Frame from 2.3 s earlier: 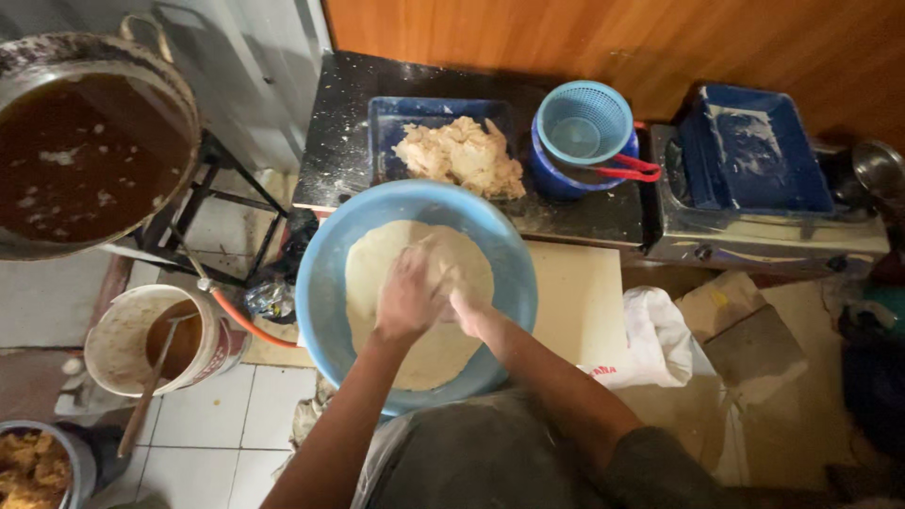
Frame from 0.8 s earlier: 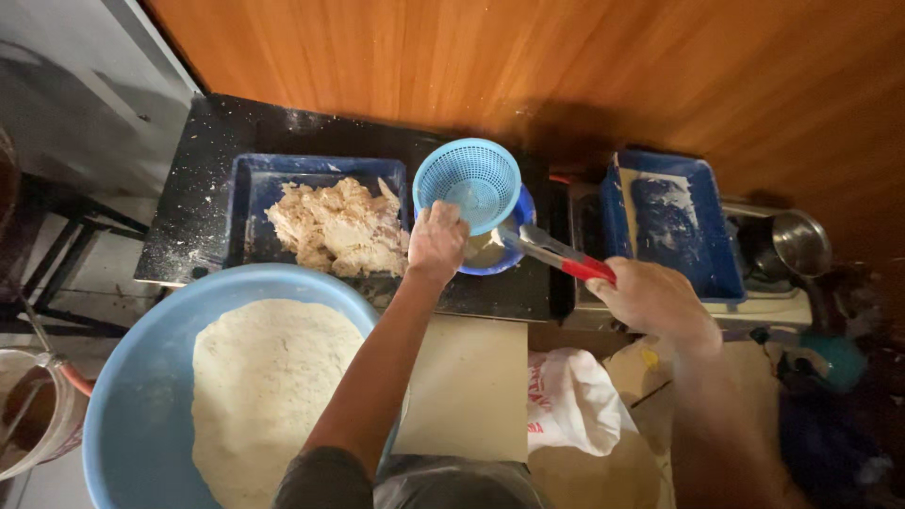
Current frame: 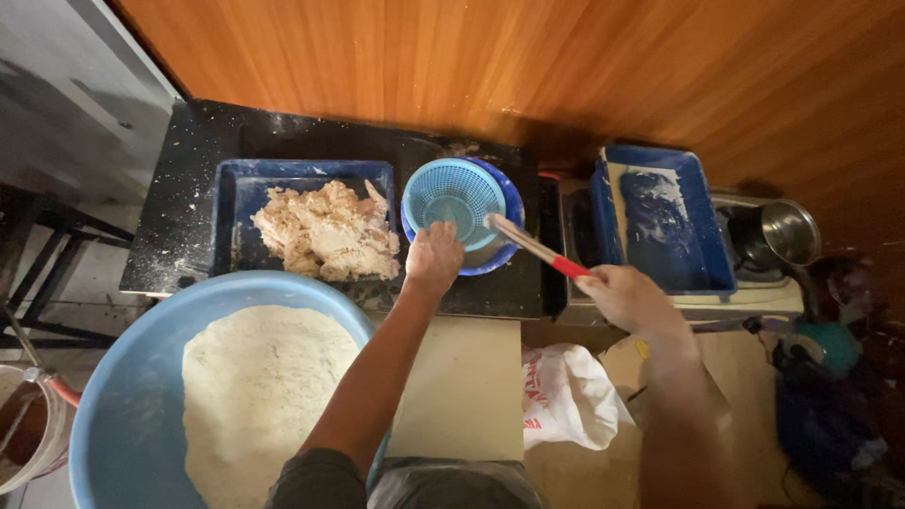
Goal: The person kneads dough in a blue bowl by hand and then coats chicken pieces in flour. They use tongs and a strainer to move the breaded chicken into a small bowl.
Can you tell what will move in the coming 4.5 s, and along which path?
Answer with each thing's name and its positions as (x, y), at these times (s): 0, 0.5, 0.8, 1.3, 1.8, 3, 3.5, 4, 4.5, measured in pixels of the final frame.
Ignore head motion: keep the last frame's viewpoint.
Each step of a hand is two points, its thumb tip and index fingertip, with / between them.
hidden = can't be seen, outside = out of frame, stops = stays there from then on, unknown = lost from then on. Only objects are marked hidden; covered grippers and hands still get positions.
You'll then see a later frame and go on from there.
light blue plastic strainer basket: (454, 204) (459, 211) (446, 217) (447, 218) (459, 222) (447, 217) (458, 218) (460, 219) (444, 216)
metal tongs with red handles: (543, 252) (533, 245) (520, 242) stops
floured chicken piece: hidden hidden hidden (347, 213) (463, 219) (433, 215) stops
floured chicken piece: hidden hidden hidden hidden hidden (347, 238) (452, 221) (460, 222) (460, 222)
left hand: (453, 254)/(450, 251) (385, 226)/(379, 222) (337, 238)/(324, 225) (352, 221)/(348, 212) (458, 217)/(458, 208) (358, 258)/(356, 249) (443, 208)/(441, 197) (452, 203)/(441, 179) (333, 262)/(323, 259)
right hand: (582, 280)/(587, 289) (553, 265)/(563, 272) (543, 259)/(555, 267) (542, 262)/(555, 269) (542, 265)/(557, 274) stops

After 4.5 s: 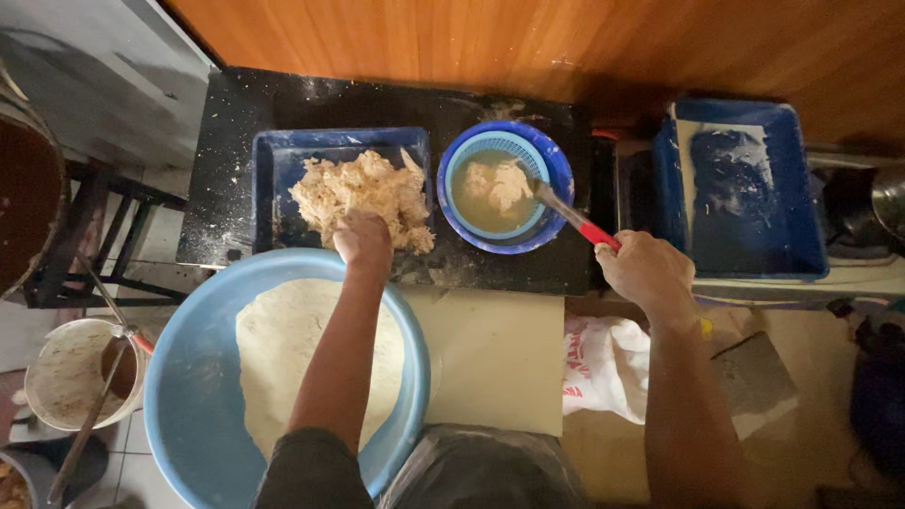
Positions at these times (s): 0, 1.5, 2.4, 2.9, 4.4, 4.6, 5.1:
floured chicken piece: (413, 238) (419, 251) (510, 201) (492, 192) hidden hidden hidden
floured chicken piece: hidden hidden hidden (333, 207) (518, 187) stops
floured chicken piece: hidden hidden hidden hidden hidden (363, 193) (464, 174)
left hand: (378, 227)/(368, 224) (421, 243)/(416, 231) (507, 186)/(493, 167) (362, 221)/(357, 203) (375, 201)/(361, 177) (388, 220)/(381, 204) (465, 183)/(449, 168)

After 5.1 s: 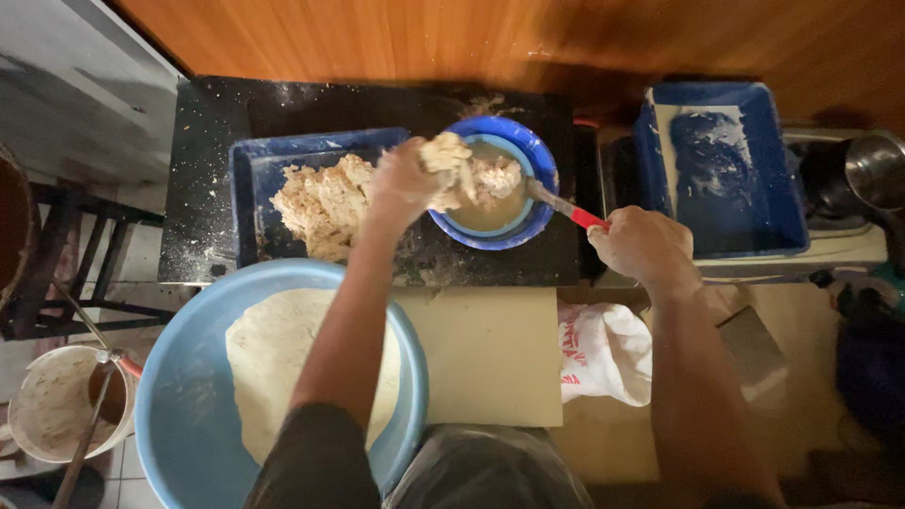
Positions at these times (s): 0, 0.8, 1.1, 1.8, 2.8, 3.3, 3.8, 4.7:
floured chicken piece: (444, 165) (460, 183) (460, 183) hidden hidden hidden hidden hidden
floured chicken piece: hidden (389, 180) (393, 185) (475, 184) hidden hidden hidden hidden
left hand: (446, 175)/(429, 160) (370, 196)/(365, 170) (388, 204)/(384, 183) (471, 174)/(459, 171) (445, 188)/(435, 178) (493, 182)/(486, 161) (494, 185)/(483, 166) (360, 191)/(344, 182)

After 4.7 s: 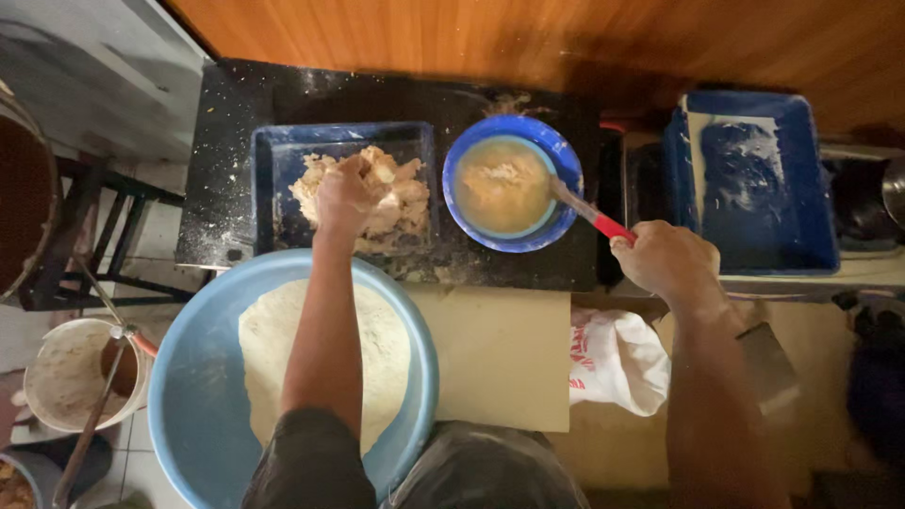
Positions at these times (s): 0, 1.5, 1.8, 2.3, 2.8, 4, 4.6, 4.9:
light blue plastic strainer basket: (505, 187) (509, 190) (506, 188) (515, 193) stops
floured chicken piece: (375, 192) (519, 207) (519, 207) (519, 207) hidden hidden hidden hidden
floured chicken piece: hidden hidden (405, 180) (467, 151) (524, 150) (517, 166) hidden hidden
left hand: (384, 185)/(368, 175) (425, 160)/(424, 140) (414, 194)/(416, 182) (459, 161)/(449, 148) (516, 152)/(504, 152) (500, 165)/(496, 155) (514, 197)/(504, 183) (513, 191)/(507, 177)

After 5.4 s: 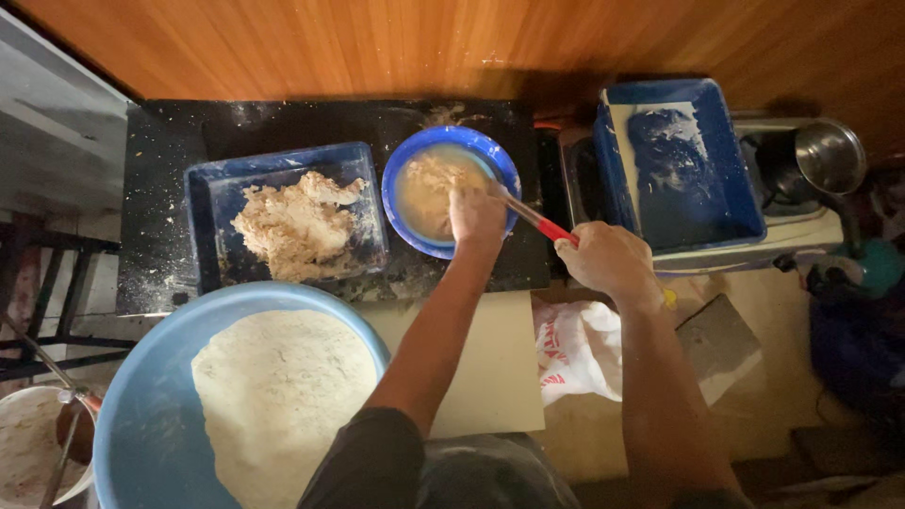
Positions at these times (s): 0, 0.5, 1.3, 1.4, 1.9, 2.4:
light blue plastic strainer basket: (445, 194) (453, 193) (442, 178) (439, 173) (444, 157) (432, 160)
metal tongs with red handles: (536, 219) (561, 229) (569, 247) (560, 246) (500, 202) (489, 207)
left hand: (495, 207)/(491, 203) (496, 210)/(493, 200) (484, 205)/(478, 197) (485, 201)/(479, 193) (488, 199)/(483, 192) (473, 198)/(469, 193)
right hand: (561, 242)/(573, 247) (596, 261)/(607, 267) (611, 278)/(624, 245) (601, 276)/(612, 242) (490, 218)/(495, 200) (483, 225)/(490, 197)

